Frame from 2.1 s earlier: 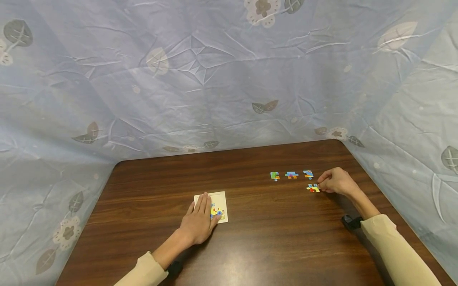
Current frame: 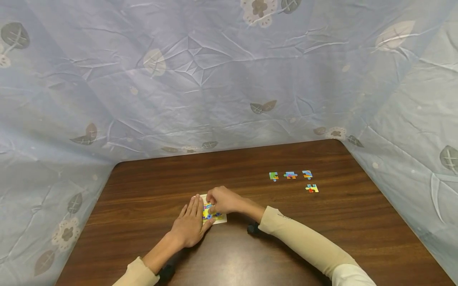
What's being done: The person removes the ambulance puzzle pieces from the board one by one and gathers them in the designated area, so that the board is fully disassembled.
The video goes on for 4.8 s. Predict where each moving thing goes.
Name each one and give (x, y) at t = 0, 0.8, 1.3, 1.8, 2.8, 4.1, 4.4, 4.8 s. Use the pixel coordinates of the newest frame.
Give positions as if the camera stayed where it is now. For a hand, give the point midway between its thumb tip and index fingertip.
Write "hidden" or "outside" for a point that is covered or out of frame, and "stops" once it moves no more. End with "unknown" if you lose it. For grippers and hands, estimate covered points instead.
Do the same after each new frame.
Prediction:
yellow and blue cross-shaped puzzle piece: (208, 208) (208, 208) (208, 208) (208, 207) (250, 180) (294, 187) stops
right hand: (209, 207) (209, 207) (210, 203) (210, 202) (251, 176) (296, 183) stops

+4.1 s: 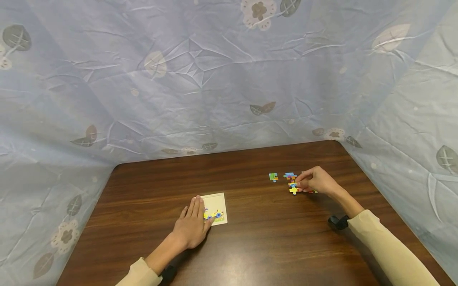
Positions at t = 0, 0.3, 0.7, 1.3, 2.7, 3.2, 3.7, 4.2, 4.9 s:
right hand: (296, 183) (295, 184) (294, 185) (296, 187) (236, 178) (211, 195) (203, 208) stops

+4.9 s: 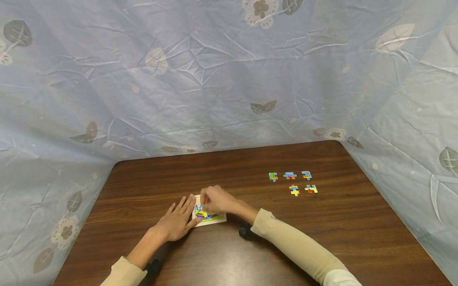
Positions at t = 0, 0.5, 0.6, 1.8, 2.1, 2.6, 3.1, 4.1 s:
puzzle piece with blue ambulance window: (200, 208) (201, 205) (202, 204) (262, 183) (273, 184) (277, 189) stops
right hand: (204, 206) (204, 203) (206, 202) (264, 181) (277, 181) (283, 185) (279, 187) (281, 188)

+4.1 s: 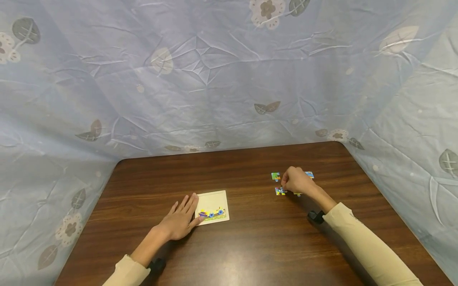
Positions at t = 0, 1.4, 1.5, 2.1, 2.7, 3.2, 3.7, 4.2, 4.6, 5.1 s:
corner puzzle piece with blue wheel: (221, 212) (221, 212) (221, 212) (221, 212) (221, 212) (223, 209) (252, 194) (288, 184) (309, 188) (322, 201)
right hand: (283, 188) (222, 206) (221, 207) (220, 212) (218, 209) (224, 207) (249, 190) (289, 182) (310, 186) (321, 199)

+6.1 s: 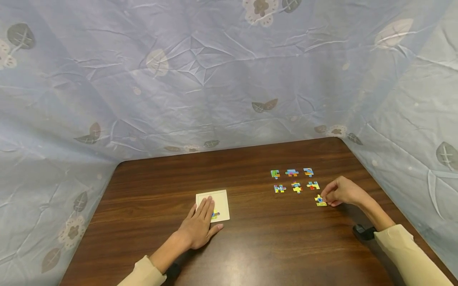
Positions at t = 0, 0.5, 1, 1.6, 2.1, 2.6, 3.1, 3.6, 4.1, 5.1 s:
edge puzzle piece with blue wheel and side tabs: (215, 214) (215, 214) (215, 214) (215, 214) (215, 214) (213, 215) (212, 215) (213, 215) (223, 203) (286, 184)
right hand: (322, 199) (323, 199) (306, 175) (234, 190) (216, 210) (215, 215) (215, 215) (216, 212) (226, 200) (288, 181)

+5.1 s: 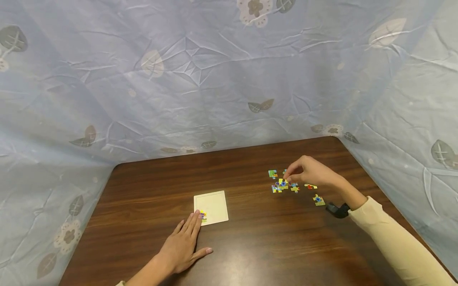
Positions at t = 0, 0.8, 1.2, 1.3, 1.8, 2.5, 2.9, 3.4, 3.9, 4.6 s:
edge puzzle piece with blue wheel and side tabs: (283, 184) (303, 203) stops
right hand: (285, 181) (305, 197) (302, 197) (303, 197) (302, 198) (303, 198) (298, 189) (256, 183) (217, 201) (204, 216)

